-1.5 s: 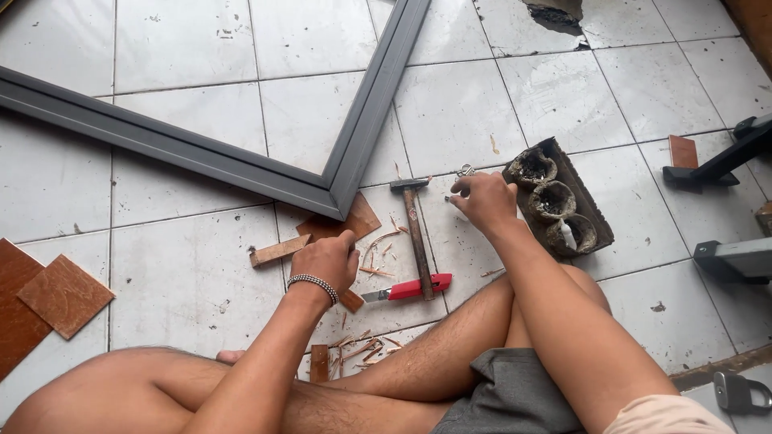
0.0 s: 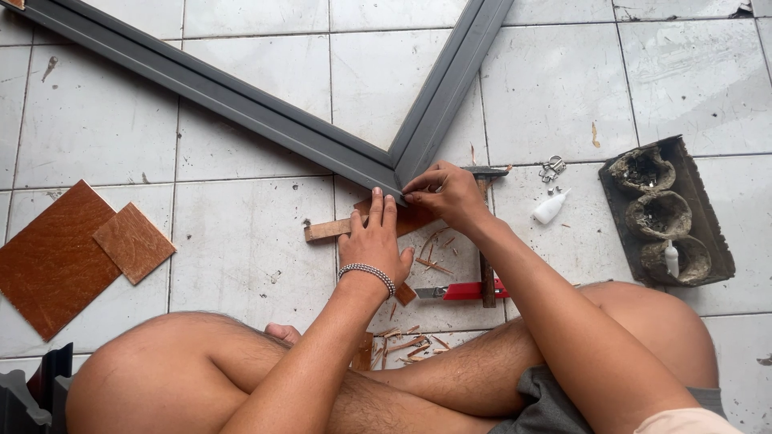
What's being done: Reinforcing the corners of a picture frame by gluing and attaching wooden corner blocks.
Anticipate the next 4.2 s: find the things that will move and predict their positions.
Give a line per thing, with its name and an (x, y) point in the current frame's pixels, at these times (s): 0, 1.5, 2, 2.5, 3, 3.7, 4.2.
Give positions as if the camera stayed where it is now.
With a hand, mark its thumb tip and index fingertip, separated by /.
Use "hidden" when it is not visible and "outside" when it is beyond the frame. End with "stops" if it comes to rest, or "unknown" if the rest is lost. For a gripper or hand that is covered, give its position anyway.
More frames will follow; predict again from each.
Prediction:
hammer with wooden handle: (485, 229) (428, 213) (426, 215) (426, 209) (424, 206) (428, 204) (485, 219)
pointed wooden stick: (329, 229) (329, 229) (329, 229) (329, 229) (329, 229) (329, 229) (359, 219)
left hand: (407, 250)/(386, 200) (425, 297)/(398, 269) (424, 301)/(396, 268) (423, 296)/(396, 263) (425, 295)/(398, 262) (424, 297)/(399, 264) (346, 223)/(351, 218)
right hand: (410, 199)/(406, 189) (447, 256)/(431, 215) (441, 256)/(421, 215) (441, 252)/(423, 211) (440, 250)/(419, 209) (439, 254)/(424, 209) (465, 222)/(466, 198)

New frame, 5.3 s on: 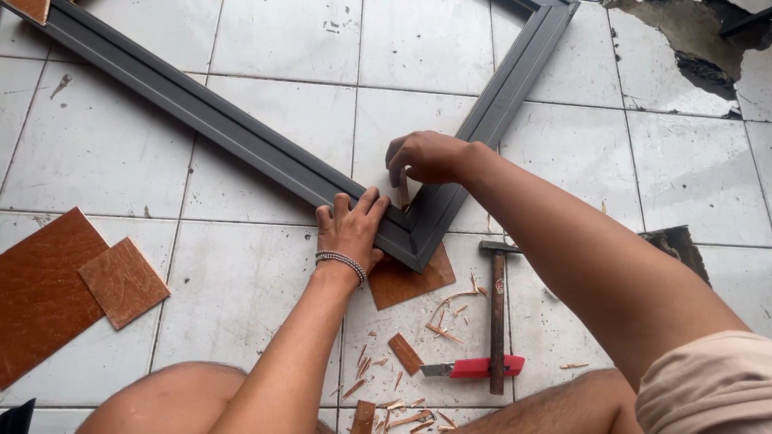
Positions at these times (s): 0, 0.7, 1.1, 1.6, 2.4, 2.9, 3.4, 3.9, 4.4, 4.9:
left hand: (371, 254)/(385, 200) (372, 255)/(383, 201) (416, 280)/(412, 216) (438, 304)/(435, 232) (451, 307)/(435, 248) (443, 315)/(433, 249) stops
right hand: (408, 172)/(394, 186) (406, 196)/(389, 209) (508, 191)/(503, 184) (601, 258)/(598, 249) (550, 234)/(549, 228) (421, 216)/(413, 190) (421, 218)/(416, 190) (417, 215)/(412, 207) (419, 214)/(417, 210) (420, 215)/(416, 212)

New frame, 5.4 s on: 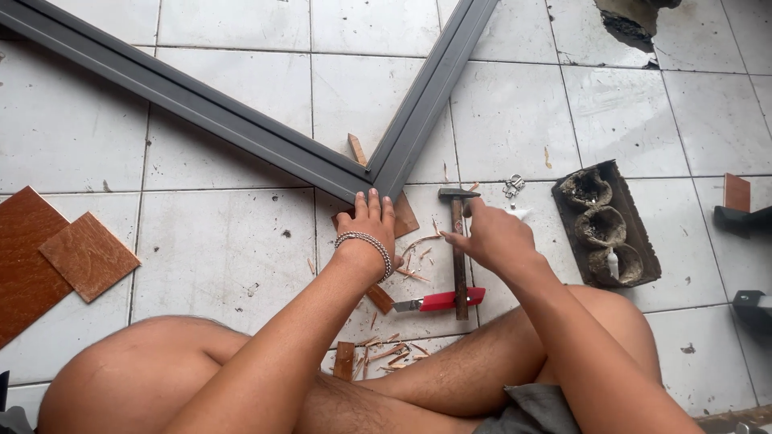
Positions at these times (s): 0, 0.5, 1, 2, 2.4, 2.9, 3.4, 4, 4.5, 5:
hammer with wooden handle: (458, 251) (445, 193) (401, 194) (395, 191) (399, 198) (452, 229) stops
left hand: (401, 259)/(385, 200) (398, 264)/(390, 214) (404, 270)/(390, 216) (401, 267)/(388, 215) (402, 265)/(387, 214) (409, 263)/(393, 214) (411, 260)/(396, 214) (401, 245)/(393, 207) (402, 261)/(387, 207) (399, 262)/(384, 204)
right hand: (455, 236)/(471, 216) (450, 236)/(456, 203) (424, 238)/(413, 198) (416, 232)/(405, 195) (416, 238)/(409, 202) (498, 221)/(496, 219) (542, 199)/(536, 188) (518, 178)/(514, 170) (414, 174)/(410, 166) (389, 166)/(379, 156)

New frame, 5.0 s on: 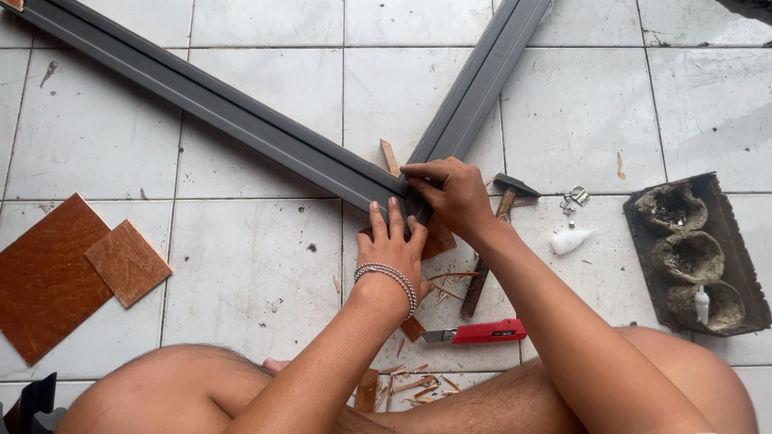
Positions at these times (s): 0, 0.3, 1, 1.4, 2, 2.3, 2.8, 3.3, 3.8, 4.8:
hammer with wooden handle: (489, 245) (489, 245) (489, 245) (489, 245) (507, 229) (451, 218) (443, 197) (433, 206) (438, 204) (512, 224)
red utility knife: (480, 333) (480, 333) (480, 333) (480, 333) (480, 333) (480, 333) (480, 333) (480, 333) (480, 333) (504, 322)
rectangular brown plywood piece: (433, 239) (433, 239) (433, 239) (433, 239) (433, 239) (433, 239) (433, 239) (433, 239) (433, 239) (394, 269)
left hand: (425, 285)/(410, 220) (424, 282)/(410, 220) (424, 283)/(411, 218) (424, 284)/(411, 220) (437, 300)/(422, 252) (435, 309)/(421, 270) (446, 322)/(411, 289) (446, 322)/(408, 286) (445, 323)/(409, 284) (396, 307)/(387, 289)
right hand: (414, 180)/(403, 169) (408, 180)/(405, 175) (405, 183)/(401, 178) (414, 177)/(411, 162) (497, 249)/(502, 234) (475, 281)/(473, 236) (460, 266)/(455, 218) (450, 266)/(441, 218) (452, 267)/(448, 218) (515, 321)/(486, 314)

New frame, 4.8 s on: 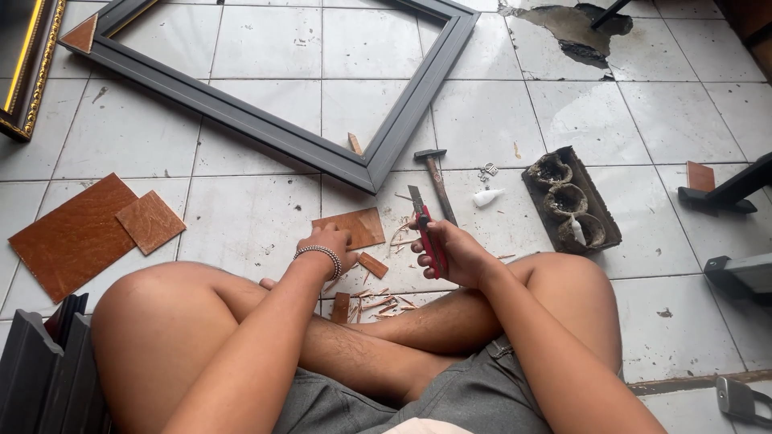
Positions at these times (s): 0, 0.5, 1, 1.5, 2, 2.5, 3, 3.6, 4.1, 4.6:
red utility knife: (427, 235) (424, 233) (378, 246) (406, 234) (435, 221) (415, 229) (378, 226) (213, 192) (181, 184) (191, 192)
rectangular brown plywood piece: (351, 229) (343, 227) (356, 229) (337, 236) (391, 229) (399, 242) stops
small square plywood piece: (151, 222) (151, 222) (151, 222) (151, 222) (151, 222) (151, 222) (152, 226) (179, 197) stops
left hand: (353, 255)/(346, 246) (366, 263)/(361, 250) (350, 230)/(345, 218) (360, 236)/(345, 216) (367, 257)/(375, 217) (371, 254)/(368, 237) (158, 246)/(146, 225) (199, 223)/(188, 209) (197, 226)/(181, 215) (194, 228)/(180, 219)
right hand: (429, 222)/(412, 225) (423, 212)/(411, 231) (383, 244)/(389, 244) (372, 237)/(377, 240) (424, 230)/(428, 226) (410, 244)/(413, 225) (363, 236)/(366, 238) (201, 197)/(221, 209) (166, 189)/(194, 196) (181, 200)/(206, 207)

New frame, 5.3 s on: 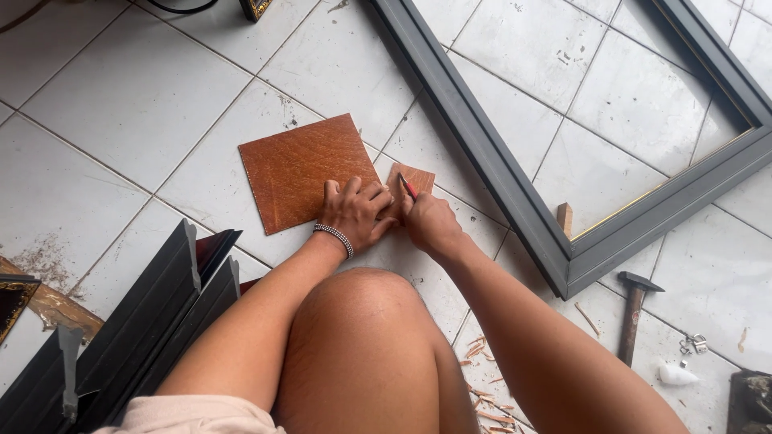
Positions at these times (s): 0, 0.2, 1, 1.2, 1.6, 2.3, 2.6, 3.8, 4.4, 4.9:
red utility knife: (409, 188) (415, 198) (439, 258) (457, 285) (492, 249) (434, 169) (432, 169) (435, 196) (441, 235) (453, 302)
small square plywood piece: (407, 190) (409, 193) (413, 200) (410, 211) (440, 178) (421, 180) (421, 180) (432, 194) (437, 206) (438, 218)
left hand: (389, 217)/(383, 202) (392, 218)/(385, 204) (397, 221)/(386, 206) (399, 238)/(392, 211) (415, 152)/(421, 153) (412, 196)/(410, 197) (412, 192)/(411, 196) (418, 209)/(405, 199) (418, 217)/(404, 203) (417, 231)/(408, 210)
right hand: (405, 199)/(416, 215) (412, 210)/(422, 227) (438, 268)/(443, 281) (455, 294)/(453, 309) (488, 253)/(470, 264) (430, 176)/(438, 190) (427, 176)/(436, 190) (426, 207)/(436, 219) (438, 245)/(442, 261) (448, 311)/(449, 325)

